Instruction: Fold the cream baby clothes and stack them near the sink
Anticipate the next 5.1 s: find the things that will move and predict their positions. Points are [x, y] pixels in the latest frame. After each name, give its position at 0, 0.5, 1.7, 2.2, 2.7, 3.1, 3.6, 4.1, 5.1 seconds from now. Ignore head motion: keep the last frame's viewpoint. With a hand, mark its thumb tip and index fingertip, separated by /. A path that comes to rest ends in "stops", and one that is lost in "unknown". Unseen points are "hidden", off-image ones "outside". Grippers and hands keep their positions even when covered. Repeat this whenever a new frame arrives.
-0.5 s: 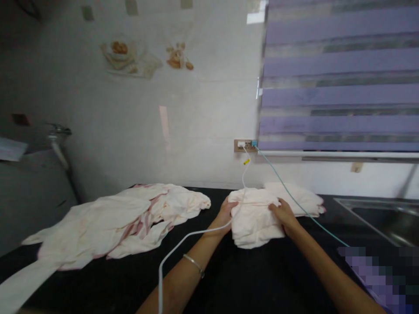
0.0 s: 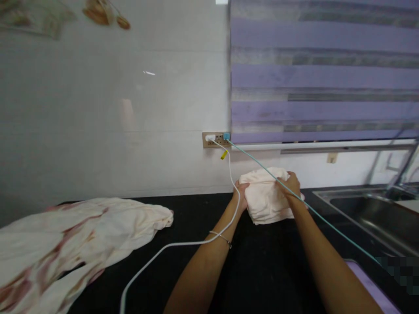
right hand: [279, 179]/[286, 173] [261, 185]/[263, 175] [258, 203]/[260, 185] unknown

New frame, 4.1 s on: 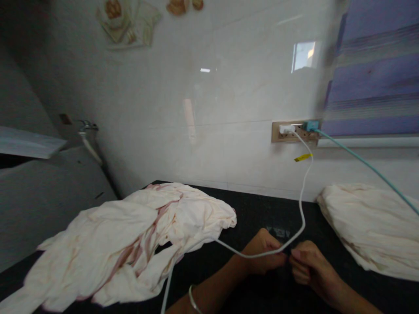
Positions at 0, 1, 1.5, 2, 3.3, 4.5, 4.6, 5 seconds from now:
right hand: [295, 250]/[310, 268] [280, 254]/[300, 277] [279, 248]/[294, 270] [281, 240]/[292, 264] [278, 236]/[293, 257] [278, 262]/[295, 285] stops

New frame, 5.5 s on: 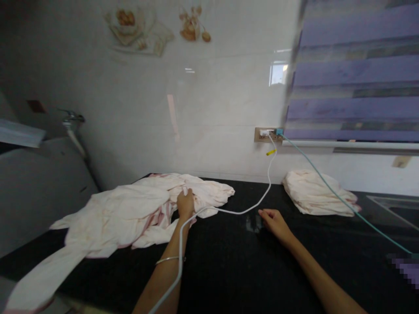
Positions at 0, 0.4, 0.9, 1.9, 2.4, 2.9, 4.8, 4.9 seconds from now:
cream baby garment with pink trim: [202, 194] [203, 196] [208, 198] [208, 197] [208, 198] [218, 203] [252, 265] [255, 269]
left hand: [190, 189]/[191, 192] [230, 188]/[235, 188] [280, 236]/[290, 226] [259, 218]/[260, 197] [233, 207]/[234, 201] [245, 204]/[247, 206] [250, 218]/[243, 214] [252, 224]/[247, 219]
right hand: [258, 210]/[266, 221] [254, 216]/[262, 224] [257, 221]/[252, 210] [260, 208]/[255, 206] [288, 200]/[294, 210] [256, 216]/[256, 207] [277, 208]/[276, 203] [276, 208]/[274, 205]

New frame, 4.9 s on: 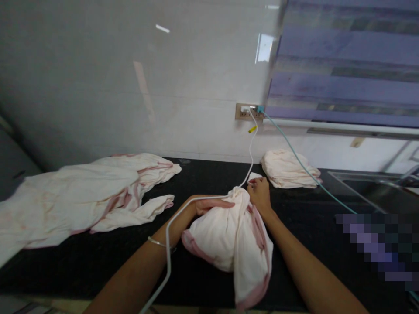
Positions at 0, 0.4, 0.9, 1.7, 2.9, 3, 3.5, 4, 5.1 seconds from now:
cream baby garment with pink trim: [229, 239] [226, 226] [220, 226] [228, 220] [260, 274] [257, 274] [250, 267] [242, 255] [242, 247]
left hand: [228, 201]/[224, 196] [217, 179]/[213, 183] [194, 172]/[183, 166] [228, 203]/[225, 206] [260, 254]/[253, 271] [265, 237]/[257, 261] [262, 224]/[251, 228] [234, 184]/[233, 186] [241, 207]/[242, 208]
right hand: [252, 185]/[250, 182] [249, 182]/[247, 181] [232, 196]/[231, 197] [256, 181]/[256, 181] [249, 176]/[245, 197] [250, 175]/[247, 196] [261, 174]/[253, 191] [246, 180]/[247, 187] [249, 178]/[249, 182]

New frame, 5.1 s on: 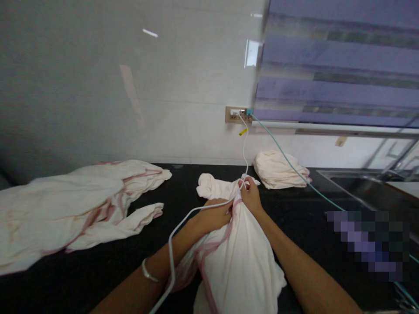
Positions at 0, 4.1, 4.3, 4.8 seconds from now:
cream baby garment with pink trim: [236, 253] [230, 262] [230, 262] [225, 255]
left hand: [233, 212]/[234, 212] [229, 207]/[230, 203] [229, 202]/[229, 198] [210, 176]/[212, 178]
right hand: [240, 181]/[241, 185] [239, 200]/[234, 187] [235, 194]/[234, 186] [232, 194]/[232, 194]

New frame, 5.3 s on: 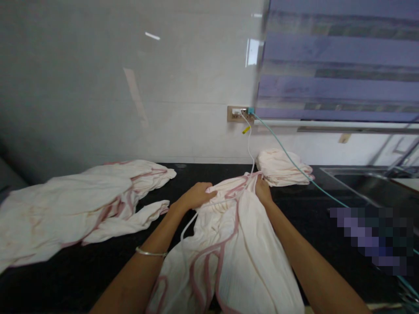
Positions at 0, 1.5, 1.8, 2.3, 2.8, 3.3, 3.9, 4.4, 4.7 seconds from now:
left hand: [217, 192]/[213, 194] [221, 194]/[218, 197] [223, 192]/[220, 197] [232, 190]/[227, 197] [230, 188]/[225, 196] [229, 186]/[226, 195] [231, 192]/[225, 194] [232, 195]/[226, 194] [232, 195]/[226, 195]
right hand: [254, 173]/[247, 180] [241, 196]/[238, 196] [238, 199]/[234, 199] [232, 197]/[231, 202] [232, 189]/[233, 190] [230, 191]/[230, 192] [229, 194]/[228, 191] [230, 194]/[228, 196] [231, 195]/[230, 195]

